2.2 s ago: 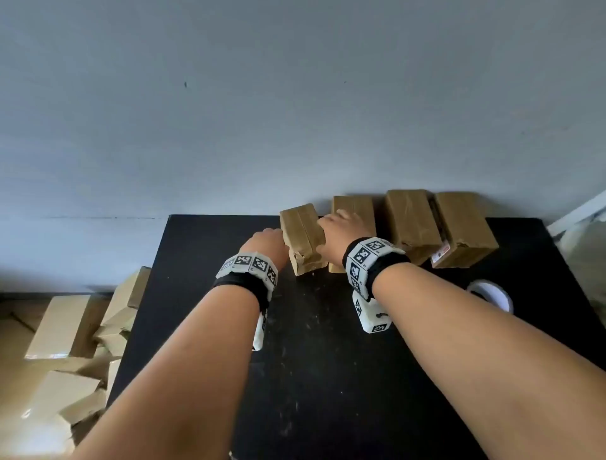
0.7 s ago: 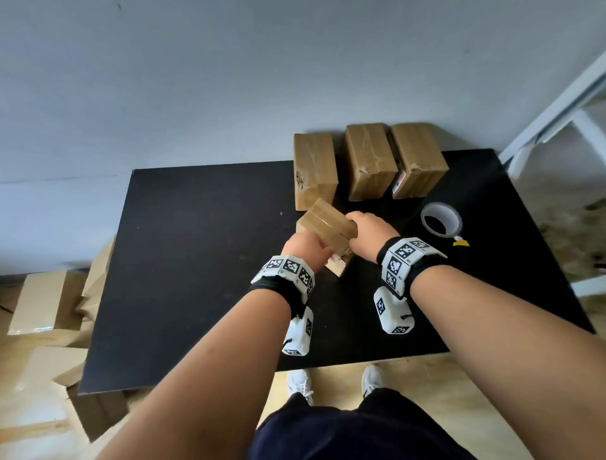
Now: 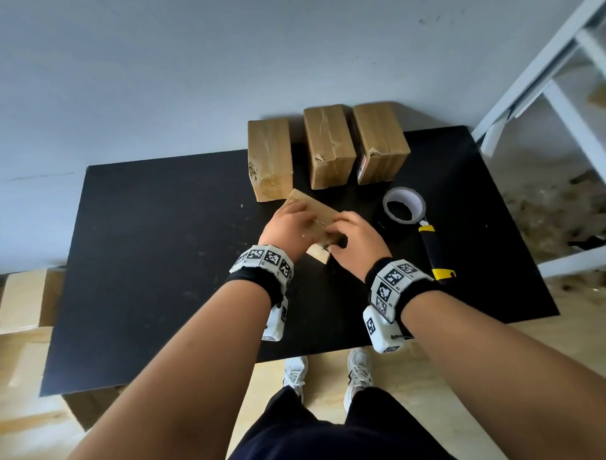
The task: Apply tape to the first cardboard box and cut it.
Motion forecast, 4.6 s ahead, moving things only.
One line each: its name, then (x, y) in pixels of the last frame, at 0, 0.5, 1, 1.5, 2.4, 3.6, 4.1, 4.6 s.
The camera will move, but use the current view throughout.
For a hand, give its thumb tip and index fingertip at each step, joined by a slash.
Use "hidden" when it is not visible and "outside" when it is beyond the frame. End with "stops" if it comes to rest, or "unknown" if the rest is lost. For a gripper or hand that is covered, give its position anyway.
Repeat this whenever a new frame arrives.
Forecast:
roll of black tape: (402, 209) (402, 209) (402, 209) (402, 209) (402, 209) (402, 206) (389, 208) (379, 218)
left hand: (318, 231)/(315, 210) (314, 232)/(315, 206) (313, 232)/(313, 206) (315, 232)/(314, 207) (318, 230)/(312, 205) (359, 217)/(363, 198) (368, 202)/(364, 190) (364, 205)/(364, 200)
right hand: (333, 245)/(326, 230) (327, 240)/(325, 238) (336, 233)/(340, 231) (326, 241)/(336, 246) (334, 235)/(338, 242) (404, 224)/(397, 220) (412, 213)/(393, 197) (400, 222)/(385, 214)

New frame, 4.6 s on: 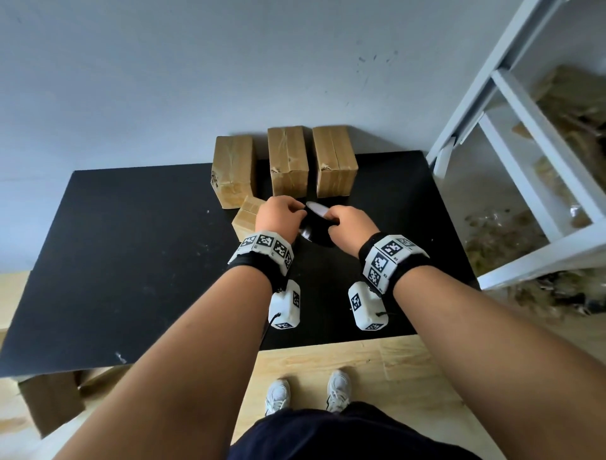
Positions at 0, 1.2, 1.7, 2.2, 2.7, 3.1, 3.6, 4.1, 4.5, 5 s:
roll of black tape: (319, 223) (328, 264) (311, 268) (305, 257) (304, 258) (303, 259) (302, 258) (305, 253) (307, 250) (313, 247)
left hand: (302, 209)/(304, 206) (288, 233)/(287, 238) (276, 239)/(272, 244) (275, 227)/(272, 230) (275, 227)/(270, 230) (276, 229)/(263, 220) (276, 231)/(282, 219) (280, 235)/(278, 218) (281, 236)/(277, 220) (289, 236)/(280, 225)
right hand: (332, 225)/(322, 219) (310, 240)/(323, 253) (295, 245)/(308, 257) (294, 233)/(305, 246) (293, 235)/(303, 249) (293, 237)/(304, 251) (293, 236)/(303, 250) (295, 234)/(304, 236) (293, 232)/(301, 234) (346, 242)/(344, 236)

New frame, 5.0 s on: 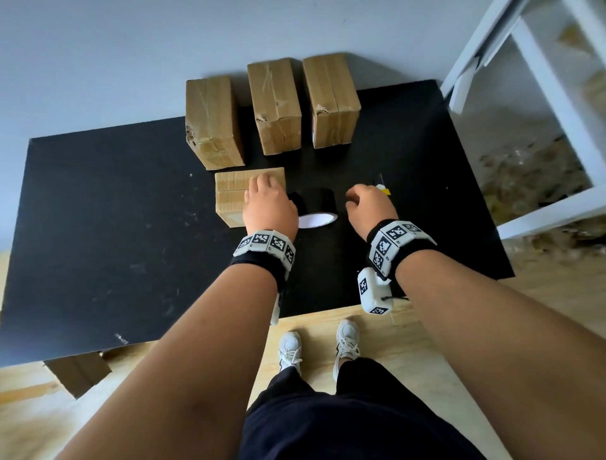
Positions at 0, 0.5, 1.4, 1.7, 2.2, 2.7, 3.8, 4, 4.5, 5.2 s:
yellow and black utility knife: (384, 194) (389, 207) (332, 215) (314, 231) (310, 236) (302, 235) (324, 254) (336, 240) (362, 205) (364, 215)
left hand: (285, 198)/(274, 186) (284, 201)/(272, 185) (273, 203)/(279, 183) (274, 204)/(279, 188) (272, 209)/(278, 191) (271, 207)/(277, 190) (274, 205)/(276, 192) (273, 203)/(277, 190) stops
right hand: (350, 200)/(348, 192) (383, 225)/(391, 200) (324, 201)/(328, 183) (305, 216)/(307, 186) (301, 222)/(302, 196) (299, 224)/(296, 213) (320, 246)/(307, 232) (323, 227)/(314, 221) (347, 199)/(351, 173) (366, 225)/(361, 197)

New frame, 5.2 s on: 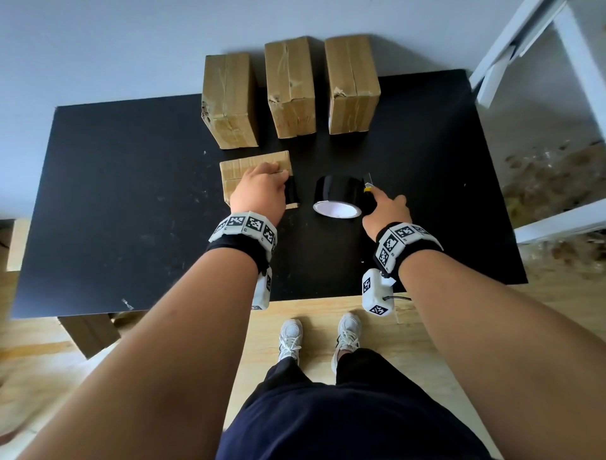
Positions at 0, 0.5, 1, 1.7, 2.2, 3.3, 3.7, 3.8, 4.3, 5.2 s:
roll of black tape: (338, 196) (337, 197) (358, 181) stops
left hand: (279, 181)/(289, 170) (278, 181)/(288, 169) (271, 184)/(286, 167) (260, 196)/(281, 171) (258, 203)/(281, 170) (264, 187)/(281, 161) (268, 182)/(283, 164) (273, 179)/(283, 166) (282, 180)/(278, 173) (279, 186)/(281, 172)
right hand: (374, 215)/(372, 187) (358, 187)/(345, 170) (360, 199)/(351, 183) (301, 190)/(297, 177) (304, 192)/(292, 183) (295, 182)/(297, 183) (296, 181)/(298, 181) (297, 181)/(297, 181) (294, 178)/(296, 187) (290, 181)/(297, 183)

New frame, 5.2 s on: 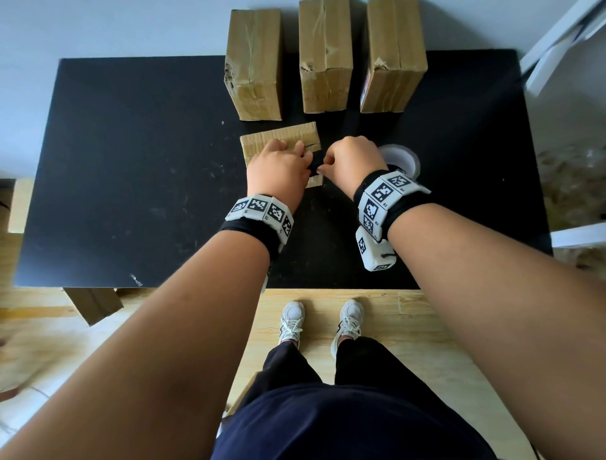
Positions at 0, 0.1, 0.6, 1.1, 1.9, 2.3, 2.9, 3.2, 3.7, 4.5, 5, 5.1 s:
small brown cardboard box: (280, 154) (280, 154) (281, 154) (282, 154) (283, 154) (297, 141) (312, 140) stops
left hand: (307, 167)/(308, 151) (304, 169)/(307, 151) (300, 181)/(302, 167) (307, 185)/(301, 173) (297, 172)/(303, 151) (287, 175)/(298, 156) (290, 153)/(296, 159) (293, 156)/(297, 165) (290, 155)/(272, 151) (293, 151)/(294, 169) (288, 144)/(290, 160) (285, 160)/(282, 157)
right hand: (319, 162)/(325, 165) (319, 163)/(325, 162) (316, 168)/(326, 166) (321, 166)/(324, 166) (344, 143)/(329, 124) (319, 150)/(333, 136) (316, 154)/(338, 151) (315, 154)/(338, 152) (317, 153)/(335, 153) (317, 154)/(337, 155) stops

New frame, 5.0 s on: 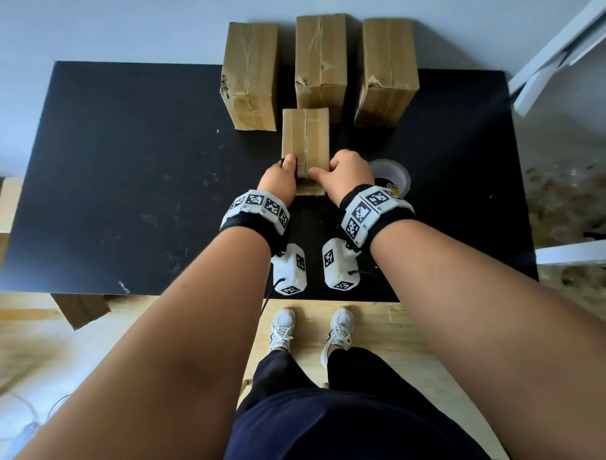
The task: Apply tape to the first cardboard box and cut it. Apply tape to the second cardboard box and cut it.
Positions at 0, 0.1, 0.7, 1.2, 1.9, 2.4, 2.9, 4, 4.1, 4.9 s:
small brown cardboard box: (305, 150) (305, 151) (304, 151) (305, 152) (304, 152) (299, 154) (200, 147) (150, 66) stops
left hand: (281, 156)/(283, 171) (278, 171)/(275, 168) (288, 158)/(285, 158) (288, 173)/(282, 166) (286, 176)/(285, 163) (280, 180)/(277, 172) (169, 170)/(178, 168) (100, 83)/(107, 67) (97, 80)/(99, 61) (207, 74)/(215, 62)
right hand: (310, 166)/(332, 170) (310, 167)/(332, 171) (310, 166)/(330, 170) (311, 167)/(330, 172) (310, 166)/(328, 167) (306, 168)/(323, 176) (202, 165)/(231, 173) (161, 91)/(170, 93) (168, 89)/(176, 79) (272, 70)/(270, 56)

